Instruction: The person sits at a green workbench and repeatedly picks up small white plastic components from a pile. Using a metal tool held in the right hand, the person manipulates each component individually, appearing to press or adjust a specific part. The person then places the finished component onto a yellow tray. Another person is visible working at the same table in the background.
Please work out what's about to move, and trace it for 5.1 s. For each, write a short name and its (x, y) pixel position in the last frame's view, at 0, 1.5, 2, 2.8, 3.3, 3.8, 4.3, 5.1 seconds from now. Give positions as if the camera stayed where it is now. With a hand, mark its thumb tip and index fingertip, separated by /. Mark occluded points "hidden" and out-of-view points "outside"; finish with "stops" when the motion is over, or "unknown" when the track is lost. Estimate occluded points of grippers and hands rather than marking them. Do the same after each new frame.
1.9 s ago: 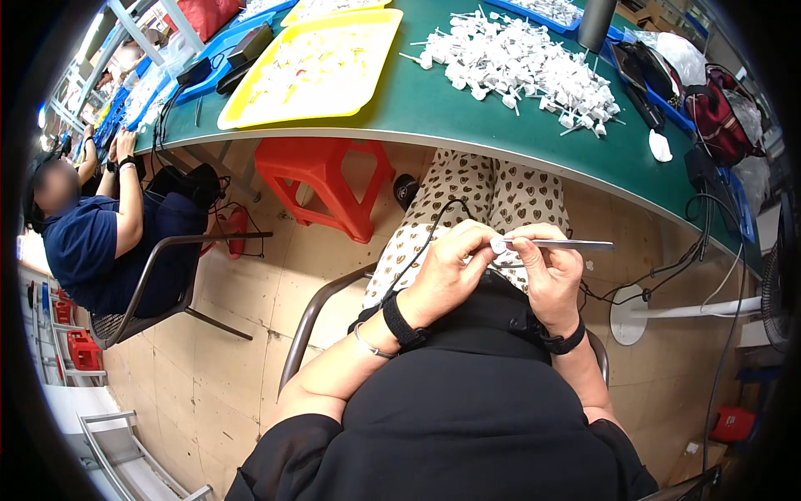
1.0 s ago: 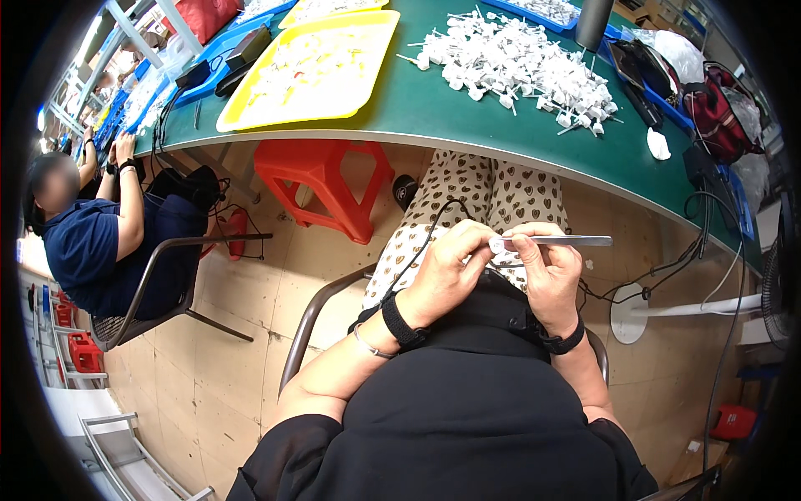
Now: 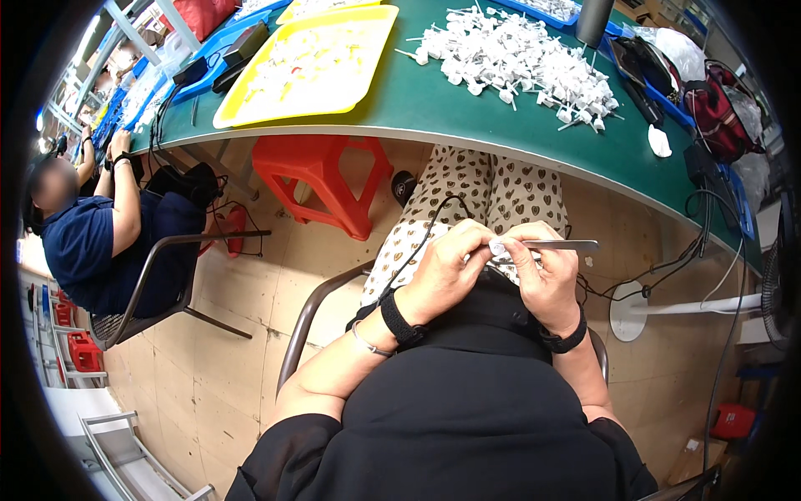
metal tweezers: (551, 244) (560, 233) (564, 234) (571, 247) (565, 231) (567, 229) (572, 227) (575, 226)
small white plastic component: (498, 248) (498, 242) (497, 242) (498, 240) (493, 229) (486, 227) hidden hidden
left hand: (491, 252)/(496, 243) (491, 248)/(495, 239) (493, 249)/(496, 242) (493, 248)/(498, 239) (495, 245)/(501, 215) (488, 238)/(494, 214) (350, 48)/(329, 23) (493, 50)/(488, 47)
right hand: (507, 241)/(509, 241) (518, 230)/(514, 230) (525, 229)/(519, 228) (527, 237)/(527, 231) (532, 227)/(530, 220) (539, 223)/(534, 217) (543, 221)/(537, 217) (546, 221)/(540, 216)

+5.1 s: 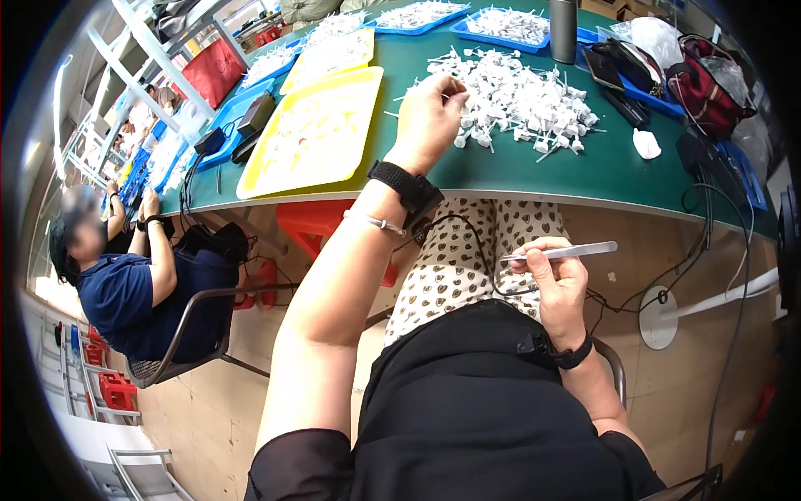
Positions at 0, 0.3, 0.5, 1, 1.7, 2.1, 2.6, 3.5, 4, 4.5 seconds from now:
metal tweezers: (561, 252) (565, 244) (556, 245) (547, 252) (551, 269) (547, 281) (548, 277) (550, 273) (549, 271) (541, 280)
small white plastic component: hidden (496, 169) (499, 237) (486, 262) (492, 268) (493, 268) (495, 270) (496, 272) (498, 274) (492, 278)
left hand: (466, 98)/(462, 97) (474, 171)/(474, 168) (483, 244)/(483, 232) (487, 273)/(488, 263) (492, 276)/(493, 268) stops
right hand: (531, 252)/(526, 248) (559, 241)/(540, 240) (549, 243)/(529, 240) (529, 253)/(515, 248) (509, 269)/(507, 263) (504, 274)/(506, 265) (504, 273)/(504, 264) (505, 271)/(505, 266) (506, 269)/(507, 267) (498, 275)/(501, 273)

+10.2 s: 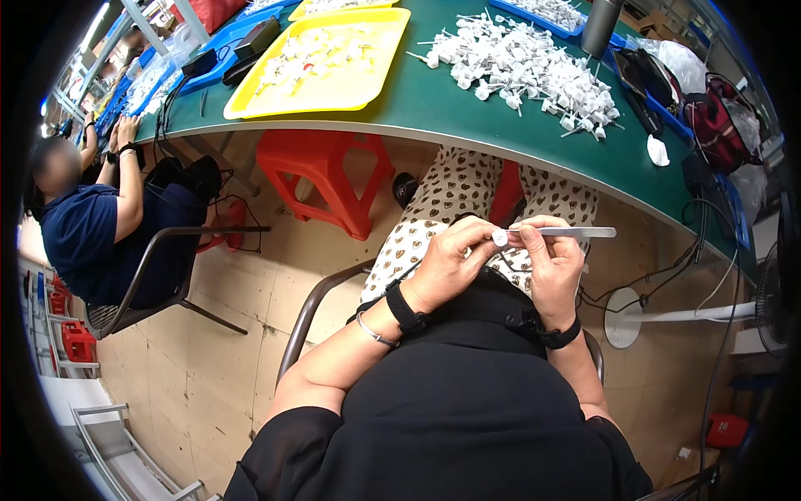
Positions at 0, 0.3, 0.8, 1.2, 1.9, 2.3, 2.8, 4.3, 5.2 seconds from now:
left hand: (494, 243)/(500, 235) (495, 244)/(501, 235) (496, 244)/(502, 235) (496, 245)/(502, 235) (497, 248)/(502, 236) (497, 248)/(503, 237) (495, 241)/(503, 231) (483, 102)/(482, 92) (491, 211)/(489, 199)
right hand: (525, 228)/(522, 222) (523, 228)/(520, 225) (524, 230)/(523, 223) (522, 231)/(518, 226) (527, 231)/(523, 225) (516, 236)/(515, 235) (532, 231)/(532, 217) (528, 230)/(529, 222) (551, 225)/(545, 215)

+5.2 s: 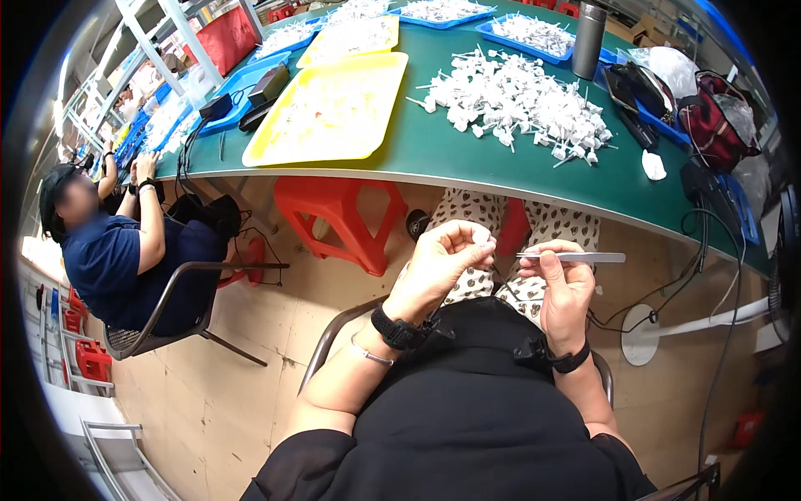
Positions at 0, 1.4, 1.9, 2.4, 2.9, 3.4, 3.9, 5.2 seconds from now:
metal tweezers: (572, 257) (556, 265) (556, 265) (557, 263) (559, 262) (554, 269) (556, 267) (563, 273)
small white plastic component: (482, 238) (499, 270) stops
left hand: (489, 246)/(487, 234) (499, 276)/(502, 270) stops
right hand: (545, 254)/(540, 245) (515, 264)/(513, 257) (515, 264)/(512, 261) (519, 262)/(515, 261) (518, 264)/(516, 261) (512, 267)/(511, 261) (514, 265)/(511, 262) (519, 268)/(518, 262)

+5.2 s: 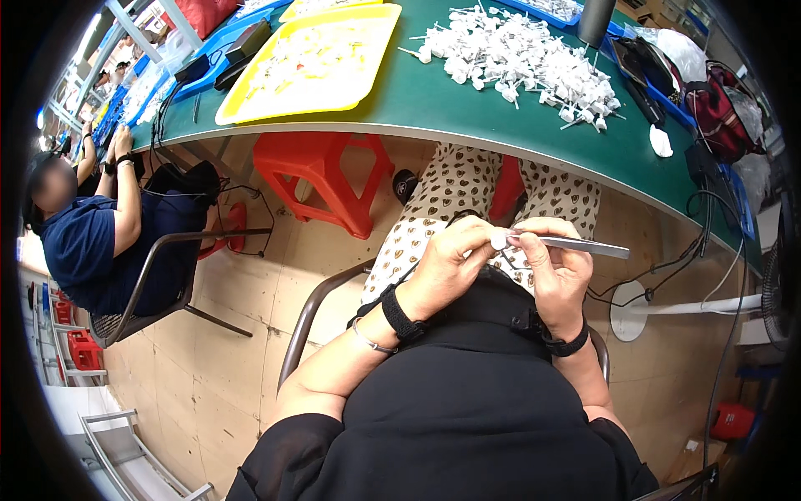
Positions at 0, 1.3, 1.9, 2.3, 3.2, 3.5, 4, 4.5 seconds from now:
metal tweezers: (569, 244) (563, 238) (555, 246) (572, 233) (565, 226) stops
left hand: (497, 244)/(503, 238) (498, 247)/(503, 239) (495, 251)/(507, 240) (496, 242)/(507, 236) (327, 50)/(309, 40) (447, 80)/(444, 65) (459, 78)/(459, 75) (432, 42)/(434, 46)
right hand: (521, 236)/(521, 229) (516, 233)/(515, 230) (507, 242)/(512, 241) (534, 230)/(531, 215) (533, 224)/(529, 216) (527, 225)/(526, 218) (533, 224)/(531, 218) (534, 224)/(531, 218)

